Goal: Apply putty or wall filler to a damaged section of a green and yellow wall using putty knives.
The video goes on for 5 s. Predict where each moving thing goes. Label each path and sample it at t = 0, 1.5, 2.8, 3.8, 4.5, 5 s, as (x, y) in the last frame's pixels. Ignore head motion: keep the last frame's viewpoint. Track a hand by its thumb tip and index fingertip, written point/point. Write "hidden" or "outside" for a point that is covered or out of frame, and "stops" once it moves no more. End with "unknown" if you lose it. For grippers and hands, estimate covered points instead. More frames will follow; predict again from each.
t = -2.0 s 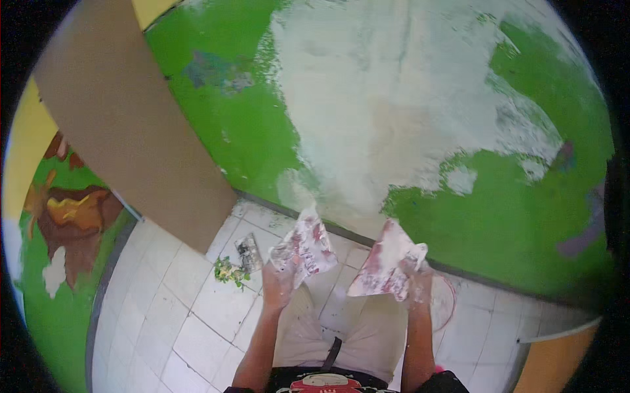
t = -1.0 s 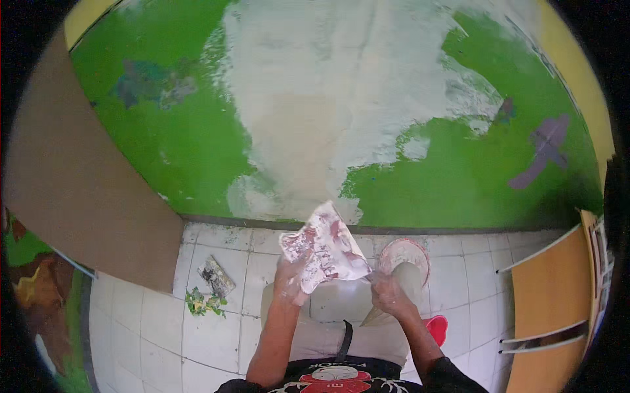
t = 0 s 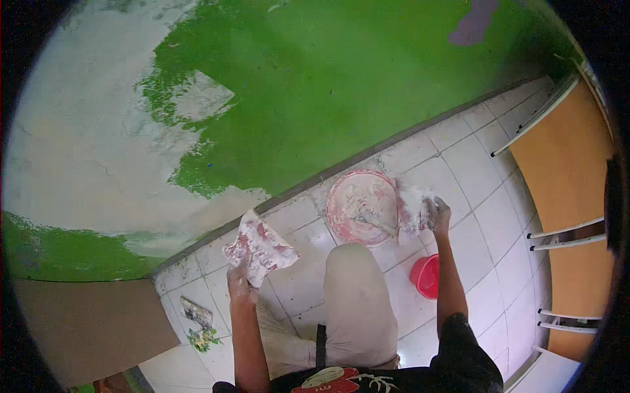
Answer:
smaller red plastic scraper coated in putty: (259, 248) (267, 239) (257, 243) (282, 232) (266, 245) (239, 253)
wide red plastic scraper coated in putty: (413, 209) (308, 220) stops
narrow metal putty knife with handle: (374, 221) (341, 226) (330, 215) (332, 219) (330, 224) (339, 223)
left hand: (247, 254)/(249, 246) (254, 242)/(259, 239) (246, 244)/(250, 242) (267, 232)/(280, 221) (253, 245)/(263, 233) (227, 255)/(234, 244)
right hand: (429, 200)/(431, 201) (338, 239)/(339, 231) (331, 223)/(327, 218) (327, 245)/(326, 239) (327, 250)/(319, 244) (325, 245)/(329, 240)

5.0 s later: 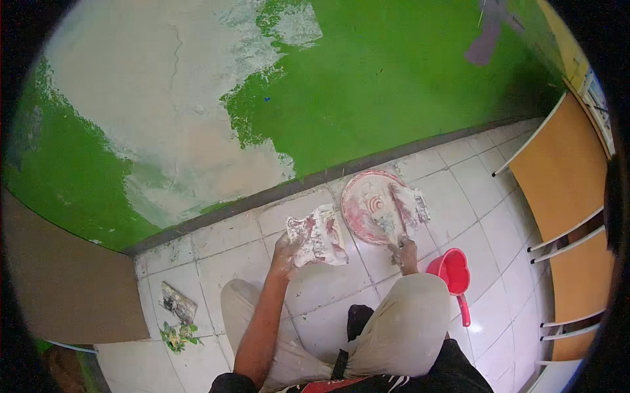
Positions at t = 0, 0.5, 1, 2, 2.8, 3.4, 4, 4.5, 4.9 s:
smaller red plastic scraper coated in putty: (317, 237) (316, 242) (306, 243) (321, 240) (296, 232) (316, 244) (302, 234) stops
wide red plastic scraper coated in putty: (409, 207) (409, 207) (409, 207) (409, 207) (409, 207) (409, 207) (409, 207) (380, 234) (392, 236)
narrow metal putty knife with handle: (389, 231) (390, 231) (350, 271) (345, 249) (359, 264) (347, 257) (348, 268) (362, 256) (362, 256)
left hand: (305, 237)/(309, 227) (301, 241)/(306, 230) (297, 240)/(301, 230) (308, 242)/(315, 232) (283, 232)/(285, 225) (304, 241)/(307, 231) (289, 232)/(291, 222) stops
right hand: (392, 246)/(395, 241) (386, 246)/(394, 240) (356, 284)/(362, 275) (345, 274)/(348, 271) (377, 285)/(373, 275) (351, 275)/(353, 269) (360, 284)/(360, 275) (391, 238)/(403, 226) (399, 234)/(400, 231)

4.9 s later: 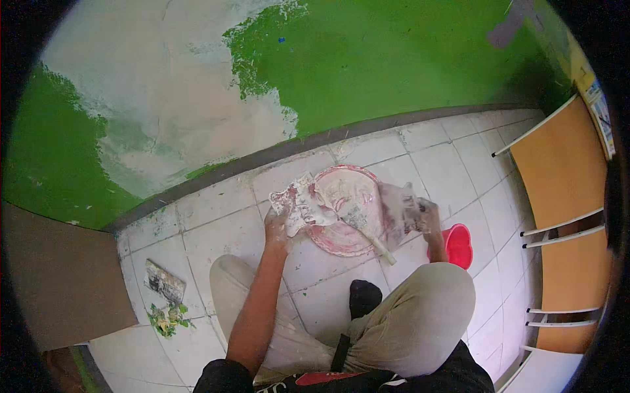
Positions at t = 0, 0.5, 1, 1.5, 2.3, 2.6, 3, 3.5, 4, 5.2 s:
smaller red plastic scraper coated in putty: (303, 204) (311, 206) (317, 204) (309, 203) (296, 189) (308, 175) (310, 176) (305, 175) (306, 214) (313, 201)
wide red plastic scraper coated in putty: (400, 210) (413, 211) (403, 202) (399, 202) stops
narrow metal putty knife with handle: (365, 232) (365, 232) (365, 232) (365, 232) (383, 239) (378, 225) (364, 201) (349, 191) (374, 207) (375, 204)
left hand: (292, 203)/(294, 195) (298, 205)/(300, 197) (305, 209)/(306, 200) (300, 209)/(300, 199) (281, 193)/(286, 194) (288, 174)/(295, 176) (292, 176)/(301, 175) (287, 177)/(297, 175) (289, 207)/(296, 201) (303, 198)/(303, 183)
right hand: (408, 209)/(408, 206) (427, 212)/(424, 208) (421, 201)/(419, 196) (403, 223)/(411, 215) (396, 263)/(399, 254) (392, 245)/(392, 238) (382, 218)/(376, 207) (363, 207)/(357, 197) (382, 232)/(386, 222) (393, 236)/(393, 225)

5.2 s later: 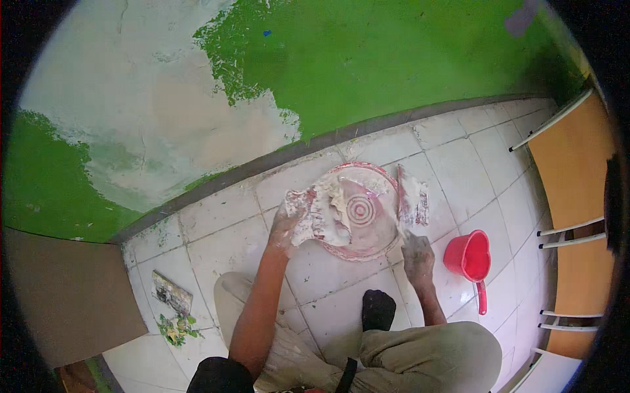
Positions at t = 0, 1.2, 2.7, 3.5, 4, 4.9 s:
smaller red plastic scraper coated in putty: (319, 213) (305, 206) (326, 227) (314, 216) (313, 216) (281, 206)
narrow metal putty knife with handle: (388, 213) (394, 199) (390, 203) (385, 218) (407, 198) (343, 217)
left hand: (307, 211)/(307, 192) (289, 207)/(290, 203) (316, 222)/(316, 214) (300, 211)/(301, 204) (296, 211)/(296, 208) (258, 206)/(263, 201)
right hand: (407, 246)/(408, 234) (412, 225)/(410, 214) (406, 210)/(409, 208) (407, 216)/(408, 214) (429, 197)/(427, 194) (370, 220)/(367, 212)

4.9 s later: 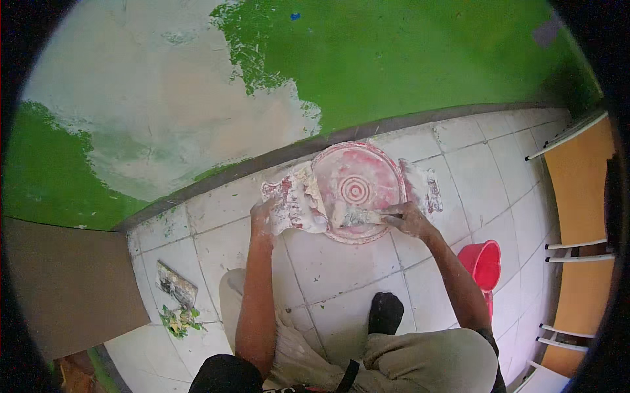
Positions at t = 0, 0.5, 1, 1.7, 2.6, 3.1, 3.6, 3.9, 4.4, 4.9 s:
smaller red plastic scraper coated in putty: (295, 200) (319, 209) (321, 207) (317, 199) (264, 202) (269, 214) (307, 242) (297, 251) (289, 235) (325, 218)
wide red plastic scraper coated in putty: (420, 189) (420, 189) (420, 189) (422, 189) (554, 189) outside outside (415, 364) (516, 309) (496, 217)
narrow metal putty knife with handle: (358, 216) (378, 200) (368, 235) (376, 234) stops
left hand: (271, 199)/(277, 194) (302, 204)/(312, 189) (298, 207)/(314, 186) (301, 197)/(305, 181) (237, 216)/(245, 186) (260, 250)/(248, 220) (287, 283)/(274, 243) (281, 278)/(281, 240) (287, 250)/(280, 213) (313, 234)/(303, 209)
right hand: (385, 221)/(382, 213) (394, 225)/(395, 216) (387, 247)/(385, 238) (424, 196)/(440, 184) (526, 174)/(519, 150) (446, 266)/(443, 261) (422, 235)/(407, 224) (428, 220)/(414, 200) (473, 206)/(456, 172) (473, 177)/(464, 139)

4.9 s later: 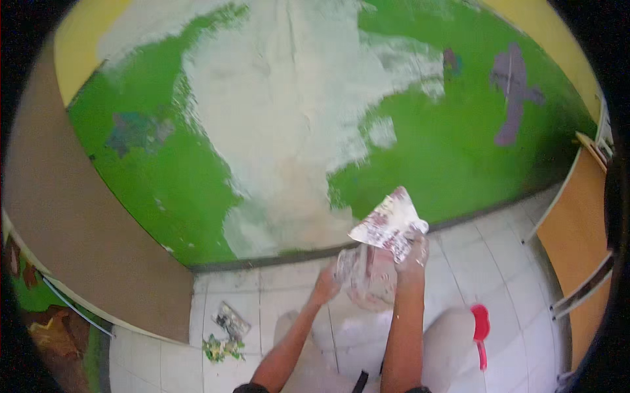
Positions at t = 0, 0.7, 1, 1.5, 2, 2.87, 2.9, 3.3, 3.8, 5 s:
smaller red plastic scraper coated in putty: (352, 267) (359, 214) (356, 198) (342, 228) (285, 163) (289, 231) (290, 232) (284, 254) (255, 268) (284, 275)
wide red plastic scraper coated in putty: (391, 224) (448, 58) (442, 19) (443, 11) (346, 38) (358, 68) (362, 75) (436, 70) (283, 127) (430, 42)
left hand: (346, 273)/(342, 264) (344, 209)/(349, 204) (335, 193)/(339, 187) (326, 221)/(335, 215) (247, 161)/(268, 151) (255, 232)/(279, 218) (256, 232)/(280, 219) (248, 254)/(270, 240) (226, 274)/(243, 263) (253, 277)/(271, 269)
right hand: (411, 232)/(407, 219) (471, 73)/(465, 66) (454, 34)/(459, 37) (436, 36)/(445, 33) (360, 67)/(341, 39) (376, 86)/(355, 66) (379, 101)/(359, 81) (437, 97)/(438, 93) (282, 160)/(276, 131) (427, 57)/(431, 63)

